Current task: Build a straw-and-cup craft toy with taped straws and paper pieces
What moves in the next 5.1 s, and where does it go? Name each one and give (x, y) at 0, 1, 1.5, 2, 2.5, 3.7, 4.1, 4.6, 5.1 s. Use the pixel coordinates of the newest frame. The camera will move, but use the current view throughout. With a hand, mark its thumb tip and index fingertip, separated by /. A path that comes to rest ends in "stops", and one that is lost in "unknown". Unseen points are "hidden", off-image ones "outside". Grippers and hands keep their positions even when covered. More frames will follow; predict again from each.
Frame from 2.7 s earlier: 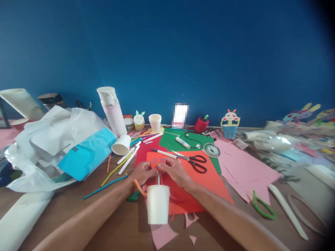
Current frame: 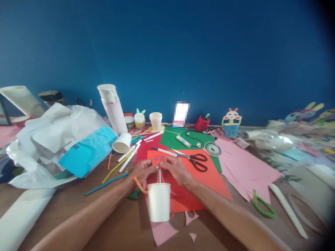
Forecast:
white paper cup toy with straws and orange paper face: (159, 199) (159, 202) (159, 201) (158, 198) (159, 198) (160, 178) (160, 176) (160, 177) (161, 180)
left hand: (160, 168)/(162, 164) (158, 162)/(159, 165) (159, 165)/(161, 161) (158, 163)/(160, 162) (155, 160)/(156, 163) (158, 173)/(162, 159) (159, 174)/(163, 162) (159, 177)/(163, 164) (161, 179)/(165, 164)
right hand: (160, 163)/(161, 165) (159, 164)/(162, 166) (159, 163)/(162, 166) (158, 172)/(162, 173) (159, 172)/(163, 173) (168, 156)/(169, 158) (169, 153)/(168, 156) (170, 150)/(167, 152) (169, 152)/(166, 152)

